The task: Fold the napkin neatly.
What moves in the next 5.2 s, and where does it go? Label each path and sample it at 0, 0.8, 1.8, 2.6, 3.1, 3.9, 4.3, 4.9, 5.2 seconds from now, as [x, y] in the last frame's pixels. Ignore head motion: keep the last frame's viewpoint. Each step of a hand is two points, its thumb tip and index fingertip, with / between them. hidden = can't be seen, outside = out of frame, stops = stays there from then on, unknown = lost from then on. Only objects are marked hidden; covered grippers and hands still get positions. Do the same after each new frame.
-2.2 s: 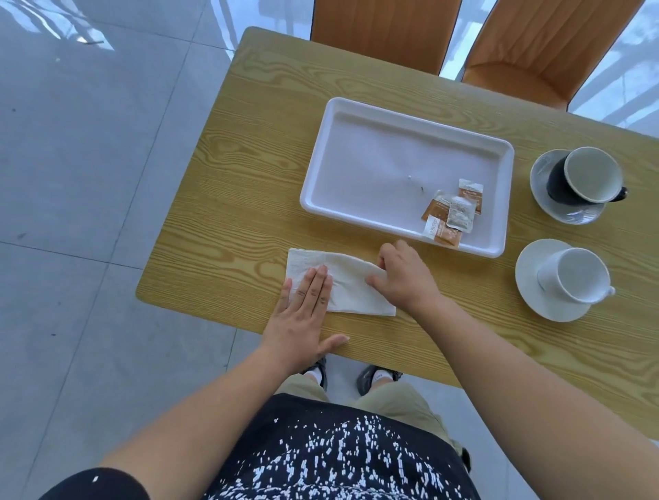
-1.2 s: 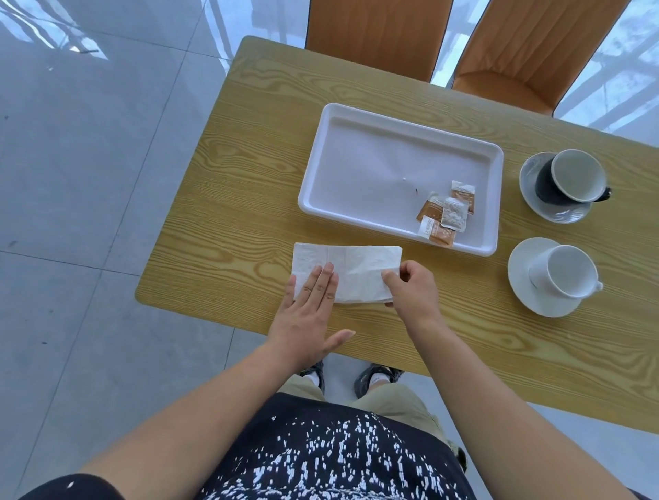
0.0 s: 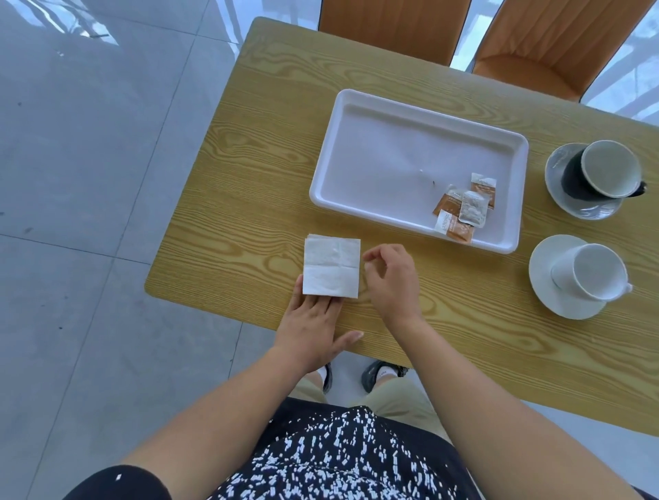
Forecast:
white paper napkin: [332, 267] [331, 265] [336, 267] [325, 267] [325, 266] [326, 316] [325, 313] [331, 311] [335, 305]
left hand: [361, 328]/[341, 280] [360, 327]/[341, 280] [328, 275]/[331, 240] [308, 286]/[300, 235] [310, 302]/[301, 245] [296, 345]/[305, 333] [292, 335]/[300, 313] [306, 310]/[304, 307] [310, 302]/[303, 298]
right hand: [368, 265]/[363, 262] [355, 271]/[354, 244] [344, 279]/[354, 245] [340, 281]/[358, 243] [344, 280]/[356, 243] [351, 350]/[346, 336] [355, 336]/[344, 329] [359, 308]/[357, 314] [360, 306]/[361, 313]

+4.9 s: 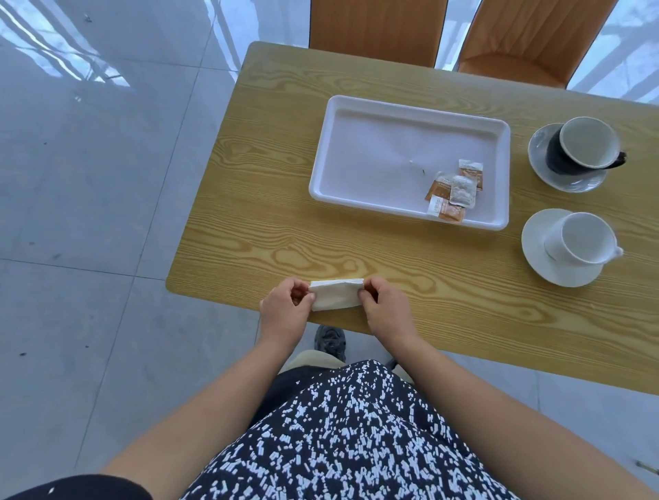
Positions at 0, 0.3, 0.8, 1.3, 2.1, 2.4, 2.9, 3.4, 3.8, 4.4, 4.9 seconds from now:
white paper napkin: [336, 294] [339, 288] [343, 287] [341, 287] [336, 283] [336, 284] [337, 286] [333, 285] [341, 286] [339, 287] [343, 267]
left hand: [313, 295]/[311, 292] [316, 287]/[310, 283] [320, 288]/[316, 273] [319, 292]/[317, 274] [335, 317]/[328, 281] [337, 334]/[325, 284] [338, 342]/[325, 282] [339, 346]/[322, 279] [339, 335]/[324, 279] [326, 276]/[324, 260] [341, 257]/[325, 234]
right hand: [362, 290]/[360, 295] [363, 289]/[365, 294] [366, 288]/[368, 294] [371, 283]/[371, 283] [345, 303]/[347, 272] [340, 314]/[354, 273] [343, 318]/[353, 273] [335, 320]/[348, 275] [347, 318]/[361, 274] [348, 279]/[359, 270] [352, 268]/[363, 265]

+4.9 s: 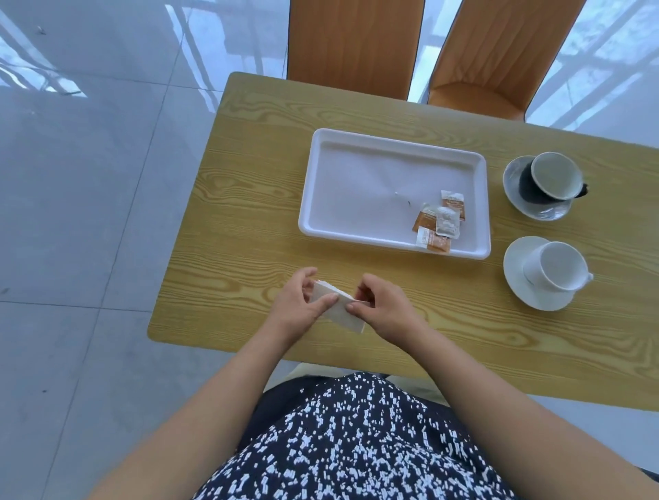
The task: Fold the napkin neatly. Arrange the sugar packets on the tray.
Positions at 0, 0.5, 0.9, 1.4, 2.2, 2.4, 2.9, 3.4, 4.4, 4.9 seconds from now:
white paper napkin: [340, 307] [377, 268] [415, 257] [394, 290] [348, 289] [355, 289] [377, 272] stops
orange and white sugar packet: [433, 240] [433, 240] [433, 240] [433, 240] [433, 240] [433, 240] [433, 240] [430, 238] [422, 240] [412, 246]
left hand: [336, 295]/[317, 269] [352, 269]/[358, 265] [372, 264]/[378, 256] [346, 296]/[344, 291] [321, 290]/[311, 287] [319, 287]/[310, 278] [402, 269]/[399, 264] [417, 251]/[413, 241] [422, 234]/[430, 232] [413, 241]/[420, 236]
right hand: [347, 305]/[360, 303] [380, 273]/[383, 262] [398, 271]/[397, 270] [380, 301]/[393, 300] [359, 291]/[372, 297] [364, 289]/[377, 297] [452, 250]/[455, 247] [436, 250]/[438, 237] [447, 226]/[457, 230] [449, 224]/[458, 220]

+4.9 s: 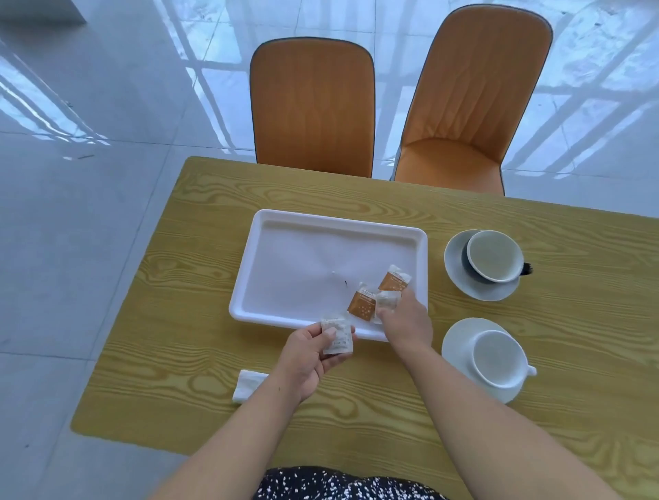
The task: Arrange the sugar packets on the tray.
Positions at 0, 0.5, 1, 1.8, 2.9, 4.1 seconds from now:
orange and white sugar packet: [337, 336] [351, 328] hidden hidden hidden hidden
white sugar packet: [387, 303] [378, 322] [361, 333] [317, 327] hidden hidden
orange and white sugar packet: [362, 303] [362, 303] [362, 303] [366, 303] [351, 321] [351, 326]
orange and white sugar packet: [395, 280] [395, 280] [395, 280] [395, 280] [398, 280] [374, 310]
left hand: [336, 332]/[346, 326] [344, 319]/[360, 319] [352, 323]/[370, 326] [315, 322]/[324, 317] [348, 312]/[360, 314] [340, 307]/[361, 311]
right hand: [384, 307]/[396, 301] [381, 323]/[382, 326] [362, 332]/[380, 342] [375, 300]/[382, 306] [384, 290]/[390, 303] [377, 310]/[389, 287]

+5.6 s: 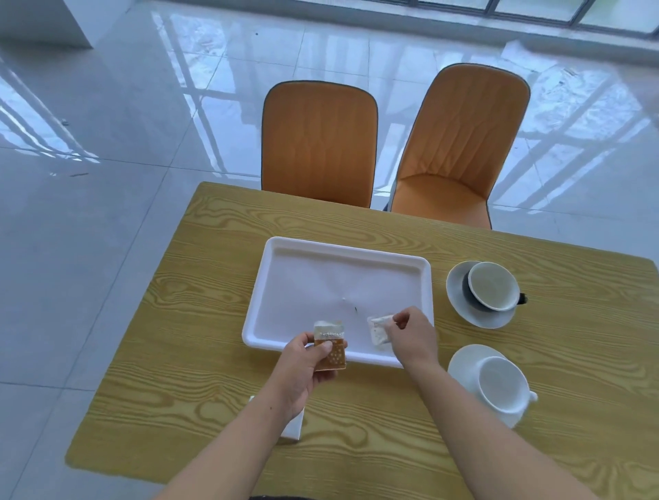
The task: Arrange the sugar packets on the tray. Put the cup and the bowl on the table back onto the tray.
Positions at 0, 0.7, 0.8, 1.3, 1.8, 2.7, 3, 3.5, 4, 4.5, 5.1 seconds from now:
white sugar packet: [381, 330] [400, 379] [403, 387] [394, 423] [386, 431] [386, 425] stops
black cup with saucer: [488, 290] [488, 290] [488, 290] [488, 290] [488, 290] [488, 290] [488, 290] [488, 290] [485, 291] [491, 288] [422, 284]
left hand: [331, 346]/[331, 337] [405, 379]/[405, 371] [409, 387]/[409, 376] [390, 423]/[376, 410] [382, 427]/[376, 426] [400, 390]/[387, 373] [444, 342]/[428, 320] [488, 295]/[453, 275] [477, 282]/[438, 272] [479, 285]/[467, 282] [404, 281]/[392, 277]
right hand: [395, 322]/[396, 320] [409, 379]/[423, 385] [414, 386]/[428, 389] [400, 430]/[410, 439] [392, 429]/[403, 435] [420, 400]/[429, 393] [486, 342]/[491, 325] [517, 298]/[529, 283] [509, 290]/[505, 295] [511, 291]/[507, 292] [445, 284]/[444, 285]

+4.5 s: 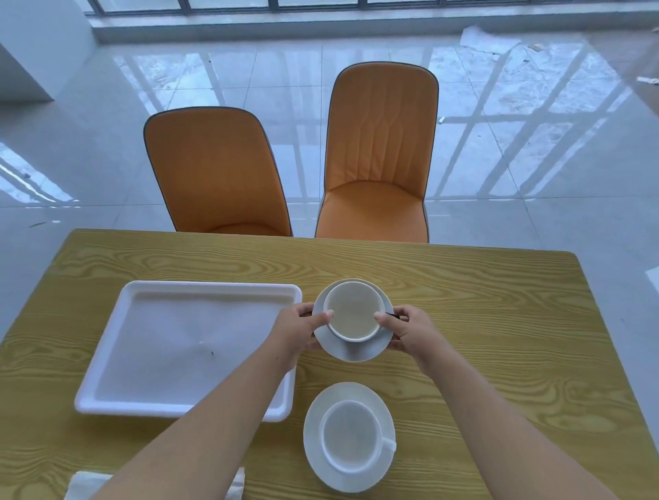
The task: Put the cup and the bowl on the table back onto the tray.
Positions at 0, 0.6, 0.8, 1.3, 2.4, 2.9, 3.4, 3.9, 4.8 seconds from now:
black cup with saucer: [353, 314] [243, 327] [185, 330] [144, 321] [146, 317] [141, 317] stops
white cup with saucer: [350, 436] [350, 436] [350, 436] [350, 436] [350, 436] [350, 436] [350, 436] [350, 436] [335, 424]
left hand: [332, 315]/[329, 310] [212, 329]/[214, 321] [151, 334]/[158, 326] [115, 323]/[116, 320] [121, 314]/[118, 315] [116, 342]/[110, 336] [243, 404]/[235, 385] [323, 430]/[305, 418] [307, 419]/[300, 417]
right hand: [374, 316]/[379, 315] [265, 325]/[279, 323] [207, 331]/[223, 328] [156, 324]/[173, 323] [163, 320]/[174, 322] [176, 340]/[212, 323] [305, 390]/[323, 357] [377, 433]/[394, 403] [365, 420]/[371, 417]

